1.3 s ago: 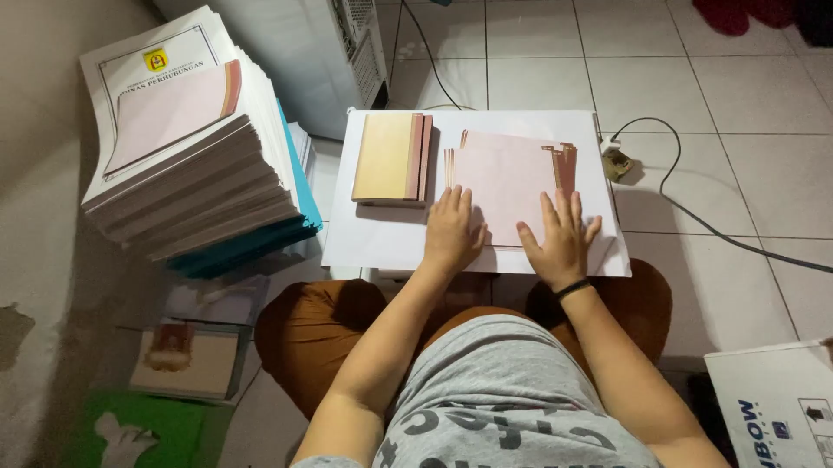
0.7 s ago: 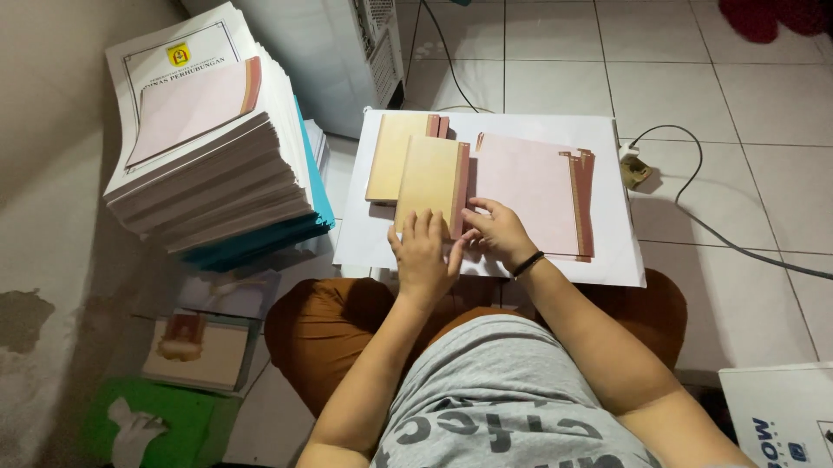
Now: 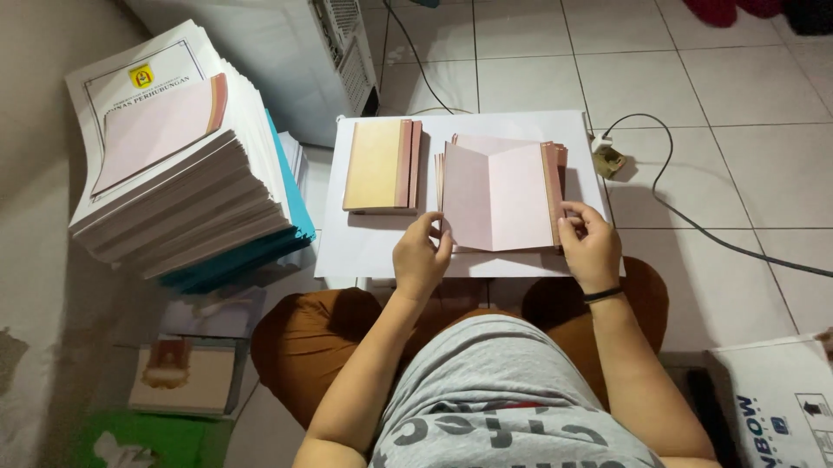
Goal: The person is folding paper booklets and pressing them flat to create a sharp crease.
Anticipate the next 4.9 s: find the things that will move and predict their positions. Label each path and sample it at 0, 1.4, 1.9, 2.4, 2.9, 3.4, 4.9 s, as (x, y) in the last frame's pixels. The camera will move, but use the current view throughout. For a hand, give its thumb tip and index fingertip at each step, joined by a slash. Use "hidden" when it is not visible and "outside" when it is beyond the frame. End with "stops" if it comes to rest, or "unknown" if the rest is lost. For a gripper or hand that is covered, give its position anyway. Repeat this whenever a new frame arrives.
left hand: (447, 236)/(441, 217) (476, 211)/(462, 181) stops
right hand: (561, 224)/(561, 208) (532, 262)/(545, 230) (485, 188)/(494, 163) (496, 260)/(498, 224) (487, 241)/(494, 211) (482, 218)/(493, 188) (535, 265)/(548, 232)

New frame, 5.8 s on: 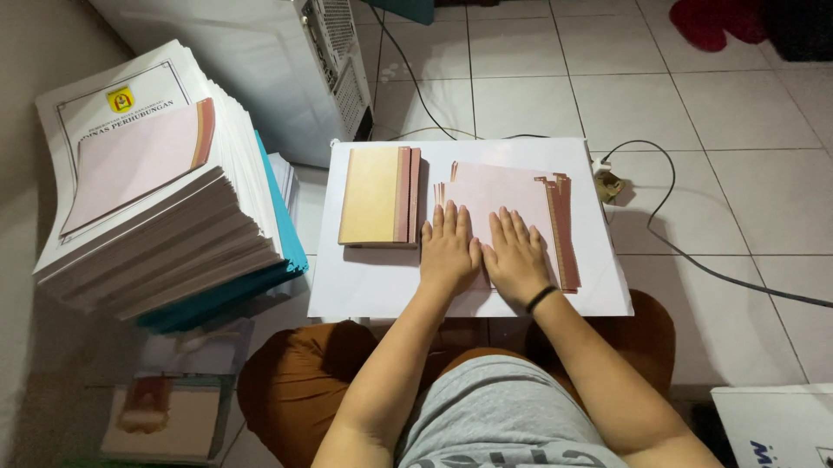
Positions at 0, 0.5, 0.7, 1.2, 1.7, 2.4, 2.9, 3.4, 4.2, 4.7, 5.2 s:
left hand: (476, 242)/(462, 210) (477, 240)/(463, 209) (477, 240)/(463, 209) (475, 242)/(461, 210) (484, 242)/(461, 207) (528, 224)/(507, 192) (470, 280)/(449, 244) (519, 208)/(498, 178) (488, 277)/(462, 240) (522, 210)/(498, 181) (471, 277)/(448, 242)
right hand: (485, 248)/(493, 217) (532, 297)/(546, 264) (491, 281)/(492, 247) (482, 241)/(492, 212) (542, 255)/(558, 228) (536, 258)/(558, 229) (531, 257)/(555, 229) (533, 258)/(552, 231) stops

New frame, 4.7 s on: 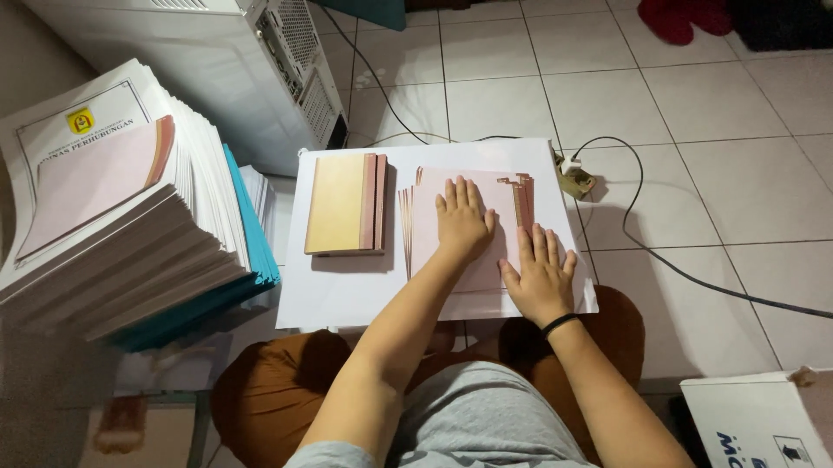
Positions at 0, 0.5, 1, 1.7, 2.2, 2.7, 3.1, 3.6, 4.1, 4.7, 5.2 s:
left hand: (492, 212)/(469, 184) (442, 281)/(419, 247) (486, 227)/(464, 197) (433, 291)/(415, 256) (488, 223)/(469, 194) (480, 296)/(470, 255) (457, 299)/(432, 261) (485, 208)/(464, 180) (446, 286)/(428, 252) (485, 223)/(463, 194) (459, 283)/(439, 247)

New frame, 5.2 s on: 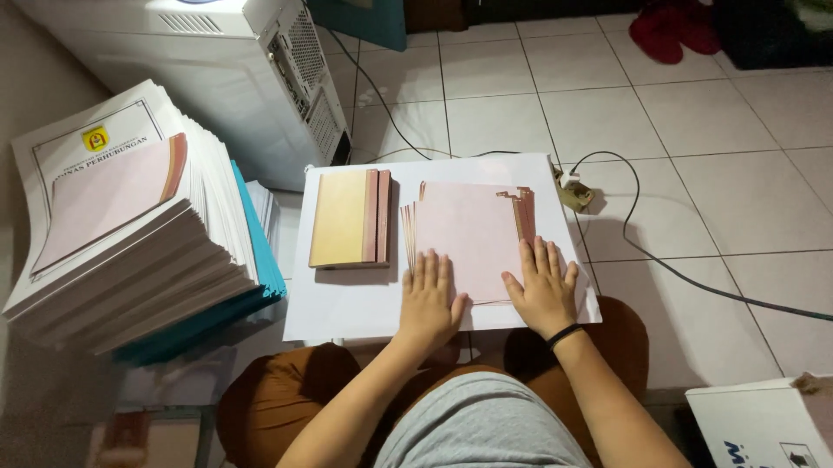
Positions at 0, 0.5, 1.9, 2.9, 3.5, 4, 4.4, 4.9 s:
yellow and pink folded card: (474, 244) (473, 249) (487, 277) (479, 245) (471, 228) (121, 164) (148, 200) (113, 201)
stack of opened pink cards: (474, 246) (475, 250) (490, 270) (479, 242) (471, 226) (121, 164) (149, 202) (113, 202)
left hand: (464, 293)/(443, 258) (453, 278)/(420, 246) (455, 254)/(435, 250) (422, 273)/(420, 252) (399, 295)/(392, 260) (71, 235)/(46, 188) (106, 252)/(104, 238) (32, 233)/outside
right hand: (506, 273)/(523, 243) (508, 273)/(524, 238) (529, 264)/(539, 256) (515, 281)/(522, 260) (510, 275)/(516, 260) (206, 184)/(210, 125) (191, 201)/(191, 188) (222, 190)/(223, 170)

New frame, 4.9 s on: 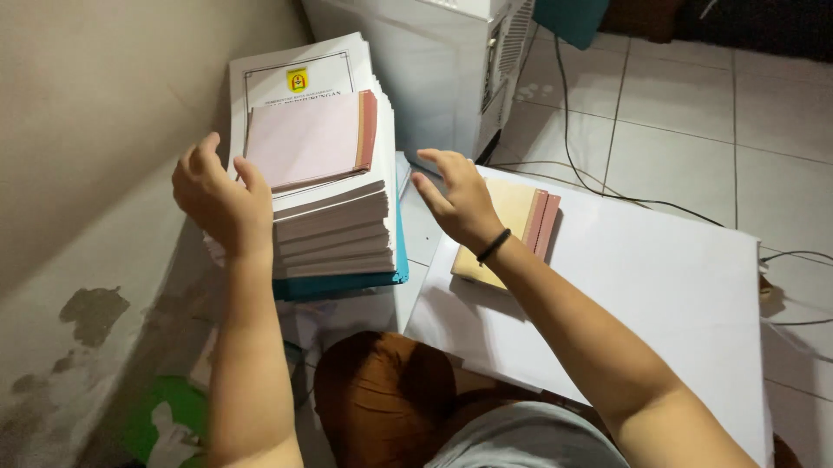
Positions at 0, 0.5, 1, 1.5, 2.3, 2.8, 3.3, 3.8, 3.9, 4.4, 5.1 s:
yellow and pink folded card: (505, 231) (522, 270) (628, 326) (615, 318) (630, 326) stops
left hand: (239, 162)/(213, 135) (538, 322)/(515, 286) (591, 349)/(587, 315) (578, 357)/(596, 304) (588, 342)/(587, 300) stops
right hand: (416, 176)/(419, 152) (536, 303)/(576, 270) (657, 351)/(692, 321) (673, 360)/(679, 338) (592, 375)/(594, 333) (606, 410)/(624, 367) (592, 309)/(609, 278) (639, 414)/(668, 374) (610, 407)/(631, 364) (596, 309)/(619, 278) (603, 402)/(607, 359)

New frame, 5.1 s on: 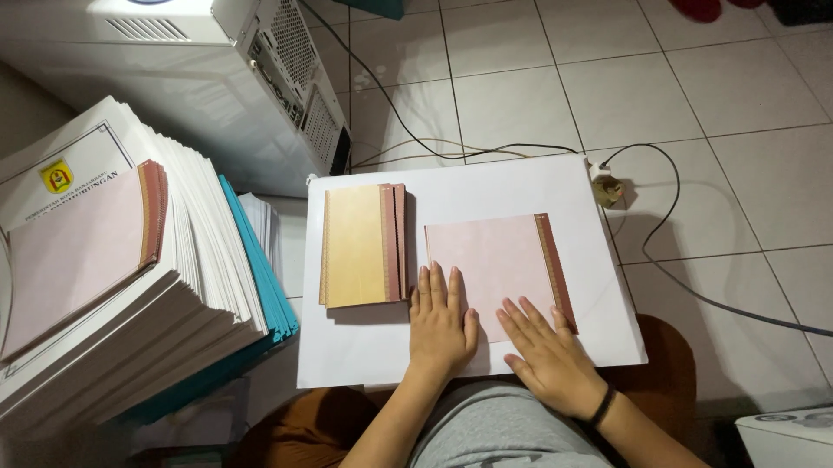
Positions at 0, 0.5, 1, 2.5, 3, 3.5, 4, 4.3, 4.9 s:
left hand: (472, 312)/(454, 270) (472, 312)/(454, 270) (473, 310)/(452, 267) (473, 310)/(455, 271) (473, 311)/(455, 271) (489, 307)/(454, 269) (527, 269)/(501, 229) (484, 333)/(467, 287) (505, 239)/(480, 204)
right hand: (505, 357)/(496, 316) (478, 283)/(483, 246) (553, 354)/(563, 306) (476, 284)/(479, 247) (491, 332)/(492, 291) (536, 324)/(554, 281) stops

